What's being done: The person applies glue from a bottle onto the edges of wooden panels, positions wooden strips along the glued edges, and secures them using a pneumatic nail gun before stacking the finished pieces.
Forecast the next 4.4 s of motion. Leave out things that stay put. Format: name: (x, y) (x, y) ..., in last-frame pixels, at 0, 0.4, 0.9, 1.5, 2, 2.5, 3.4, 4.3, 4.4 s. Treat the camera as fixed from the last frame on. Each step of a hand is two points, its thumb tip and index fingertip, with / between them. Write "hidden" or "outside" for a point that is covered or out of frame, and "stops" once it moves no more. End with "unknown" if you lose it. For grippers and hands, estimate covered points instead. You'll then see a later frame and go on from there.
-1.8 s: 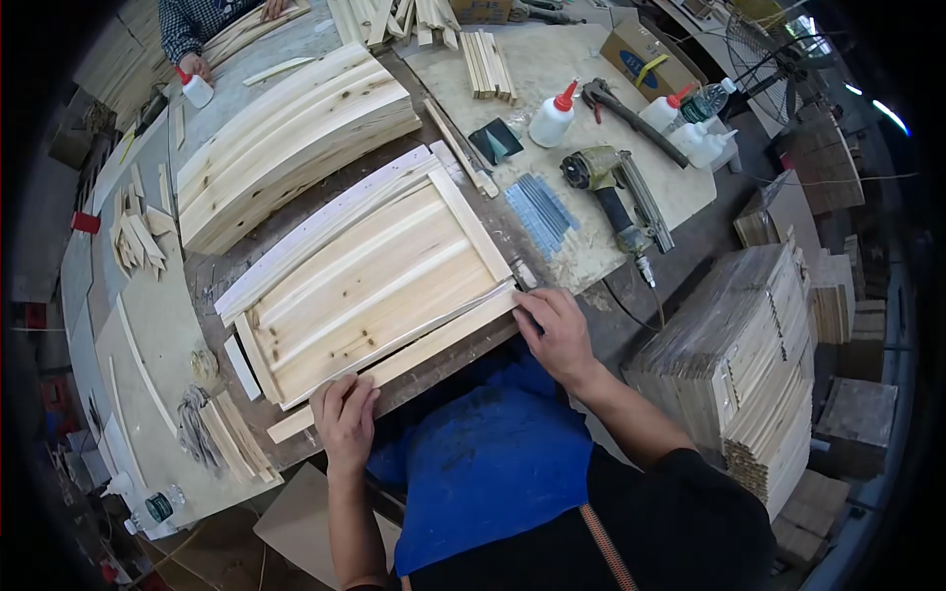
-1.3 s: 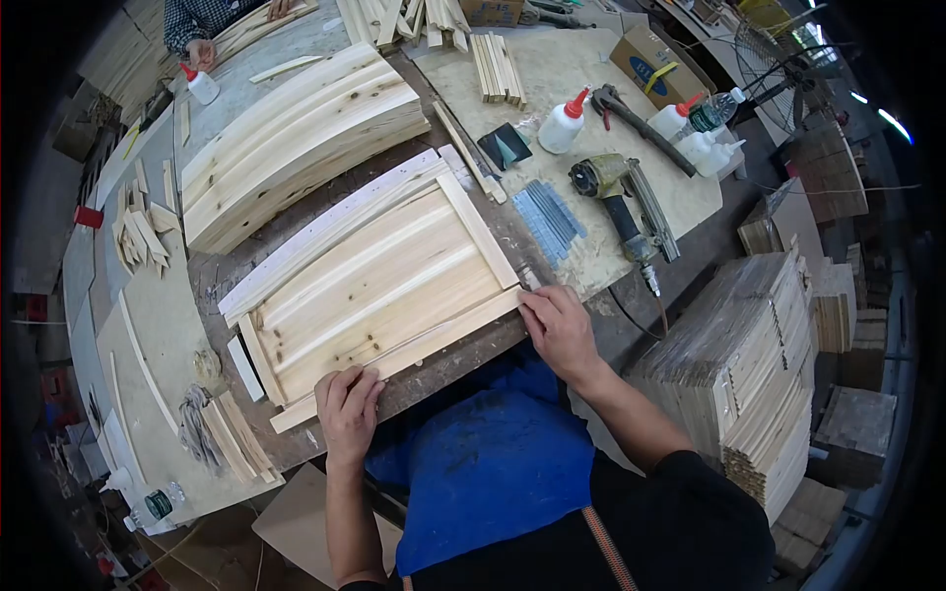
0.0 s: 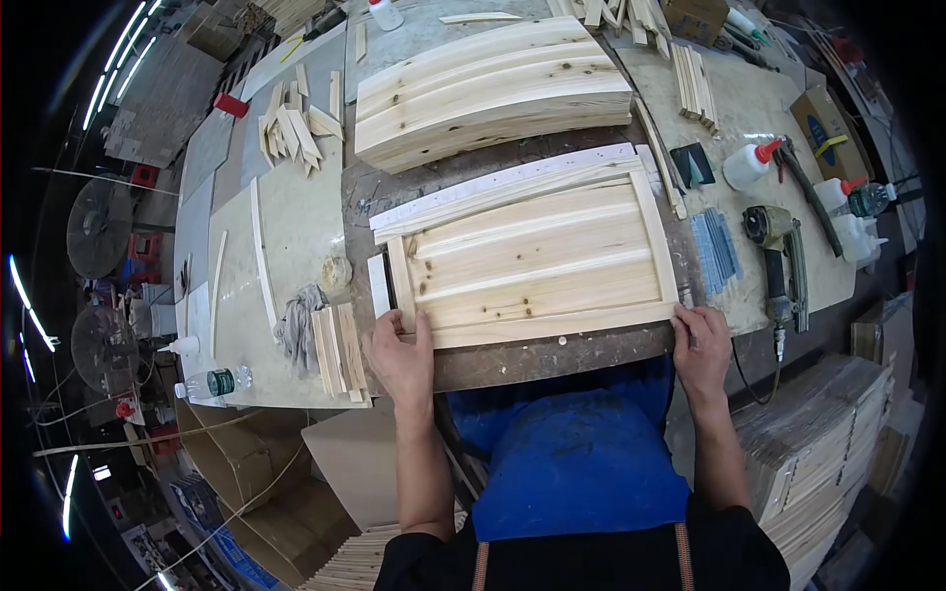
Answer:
long wooden strip: (532, 327) (556, 325) (571, 322) (560, 322) (552, 323) (556, 323) (538, 324) hidden hidden
pneumatic nail gun: (778, 259) (778, 259) (778, 259) (778, 259) (778, 259) (779, 254) (710, 186) (691, 169) (691, 168)
left hand: (418, 318)/(396, 317) (543, 347)/(541, 325) (545, 338)/(553, 321) (550, 337)/(557, 319) (551, 338)/(557, 320) (556, 338)/(562, 317) (570, 337)/(576, 314) unknown
right hand: (679, 320)/(681, 308) (681, 321)/(685, 312) (690, 325)/(693, 300) (676, 319)/(682, 285) (653, 234)/(668, 209) (760, 263)/(788, 245) (694, 189)/(699, 193) (669, 175)/(672, 174) (670, 175)/(673, 174)

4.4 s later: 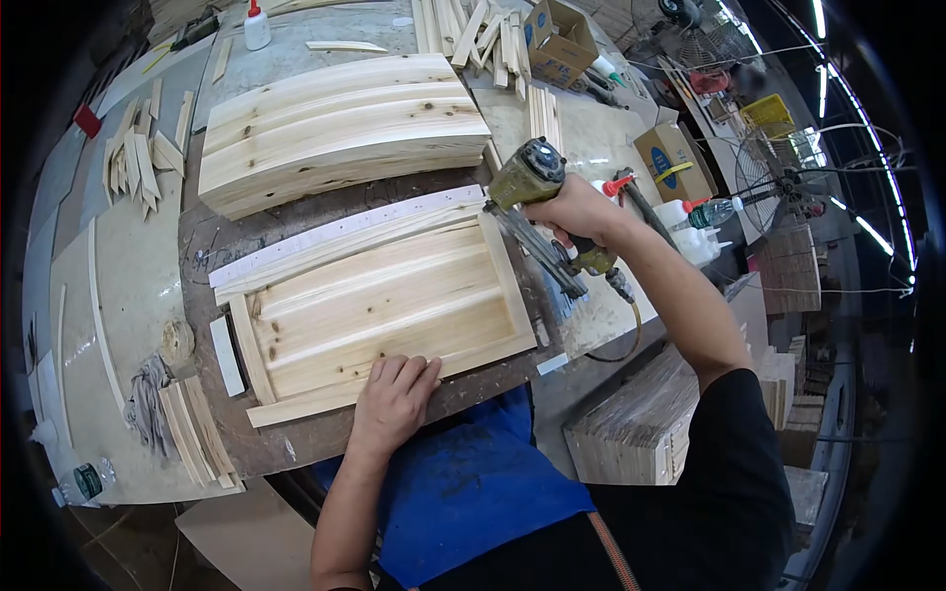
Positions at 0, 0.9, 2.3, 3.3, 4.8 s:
long wooden strip: hidden (398, 380) hidden (394, 382) (371, 388)
pneumatic nail gun: (541, 207) (569, 270) (586, 345) (623, 271) (621, 286)
right hand: (526, 216)/(528, 215) (559, 285)/(556, 274) (575, 362)/(571, 339) (610, 286)/(631, 257) (502, 292)/(512, 286)

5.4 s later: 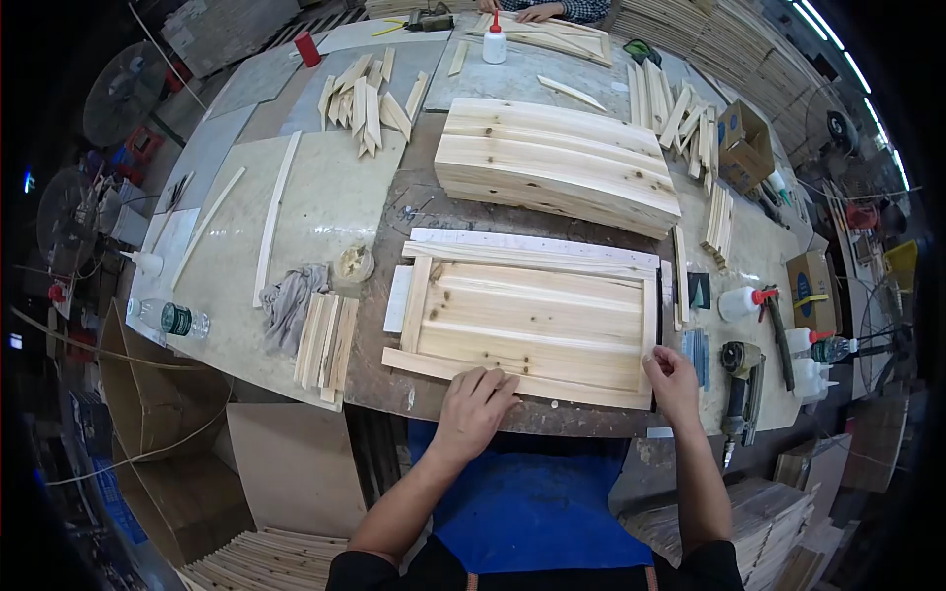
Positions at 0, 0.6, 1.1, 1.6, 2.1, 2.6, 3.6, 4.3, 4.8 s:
long wooden strip: (514, 384) (522, 384) (523, 383) (515, 384) (512, 382) (505, 381) (499, 379) stops
pneumatic nail gun: (741, 384) (742, 381) (752, 351) (631, 278) (627, 275) (535, 256) (599, 222) (542, 258) (463, 244)
right hand: (645, 360)/(653, 353) (729, 397)/(755, 374) (738, 366)/(739, 361) (617, 287)/(627, 291) (618, 285)/(624, 284) (530, 267)/(538, 264) (593, 231)/(605, 221) (539, 270)/(545, 259) (462, 257)/(478, 252)

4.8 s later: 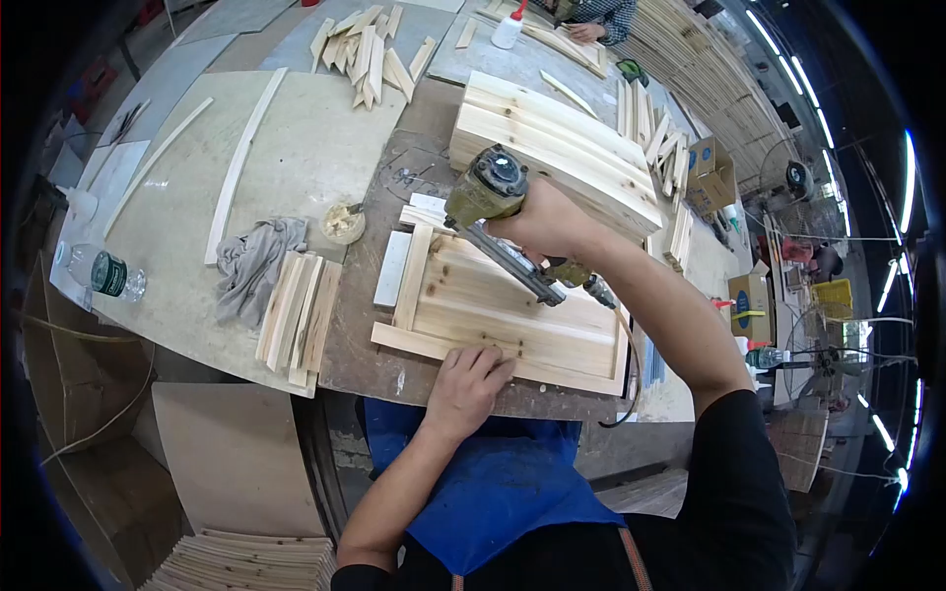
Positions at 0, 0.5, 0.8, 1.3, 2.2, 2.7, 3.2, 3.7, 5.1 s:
pneumatic nail gun: (506, 219) (488, 216) (482, 227) (471, 272) (458, 316) (480, 323) (562, 359) (582, 368) (693, 355)
left hand: (504, 379)/(512, 364) (502, 379)/(509, 363) (502, 382)/(510, 362) (498, 381)/(505, 367) (499, 386)/(501, 369) (497, 387)/(497, 376) (450, 364)/(441, 361) (450, 363)/(437, 361) (506, 378)/(515, 350)
right hand: (490, 232)/(499, 229) (472, 231)/(472, 215) (469, 245)/(472, 233) (465, 291)/(465, 274) (459, 342)/(462, 325) (479, 349)/(477, 333) (559, 391)/(556, 371) (571, 399)/(577, 379) (685, 370)/(707, 350)

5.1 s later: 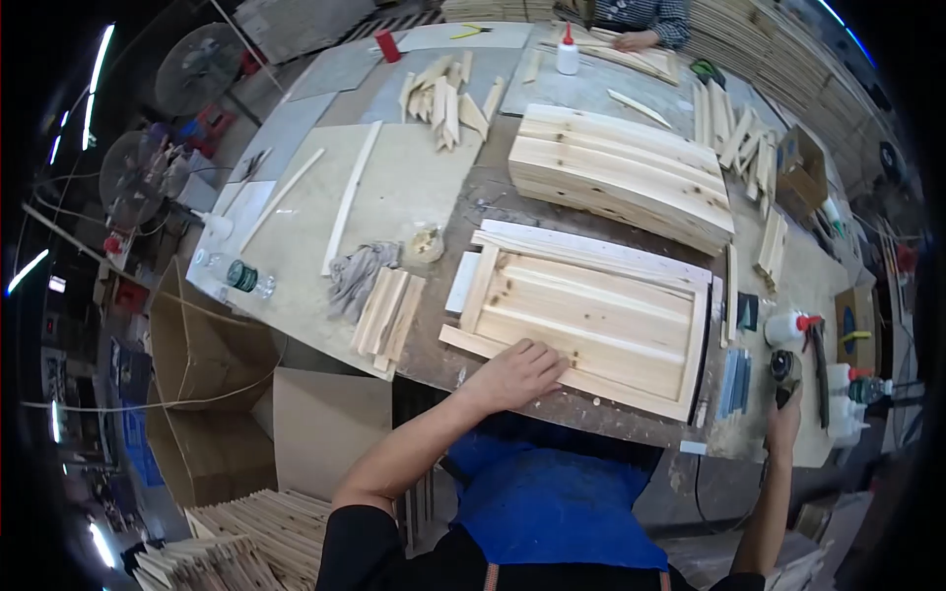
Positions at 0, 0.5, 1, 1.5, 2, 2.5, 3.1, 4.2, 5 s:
long wooden strip: (562, 375) (598, 360) hidden hidden hidden hidden hidden hidden hidden
framed wooden panel: (584, 321) (624, 314) hidden hidden (156, 590) hidden hidden hidden hidden
pneumatic nail gun: (785, 384) hidden hidden hidden hidden (775, 406) stops
plain wooden panel: (627, 165) (627, 165) (627, 165) (627, 165) (627, 165) (627, 165) (625, 162) (592, 343) (600, 320)
left hand: (555, 384)/(563, 358) (598, 366)/(603, 346) unknown
right hand: (775, 402)/(800, 379) (761, 391)/(769, 380) (604, 423)/(606, 395) (586, 439)/(581, 412) (599, 429)/(598, 408) (651, 360)/(658, 331) (707, 235)/(727, 206) (670, 441)/(687, 419) (659, 416)/(675, 395)

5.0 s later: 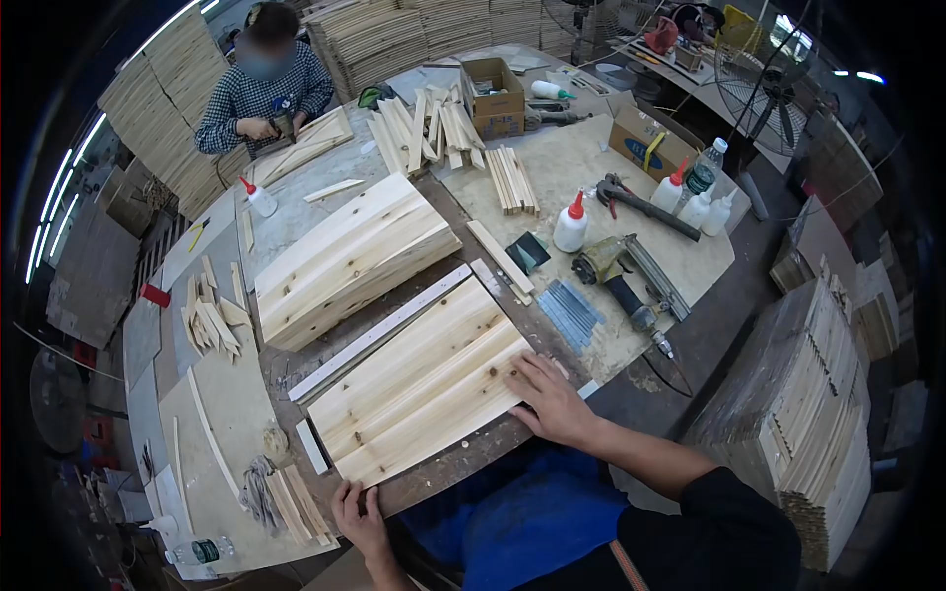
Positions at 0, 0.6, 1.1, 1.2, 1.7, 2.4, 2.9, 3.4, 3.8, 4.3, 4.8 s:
white glue bottle with red nozzle: (571, 226) (571, 226) (572, 221) (572, 222) (520, 241) (437, 388) (374, 421) (346, 438) stops
left hand: (372, 493)/(357, 486) (376, 477)/(359, 475) (389, 475)/(356, 466) (394, 473)/(356, 460) (399, 471)/(352, 458) (398, 468)/(351, 457) (365, 482)/(331, 476) stops
right hand: (516, 410)/(511, 384) (514, 403)/(505, 381) (590, 211)/(551, 214) (594, 217)/(557, 215) (524, 230)/(512, 233) (430, 421)/(417, 381) (371, 453)/(358, 413) (342, 463)/(336, 437) (345, 458)/(341, 433) (343, 461)/(339, 436) (339, 454)/(336, 428)

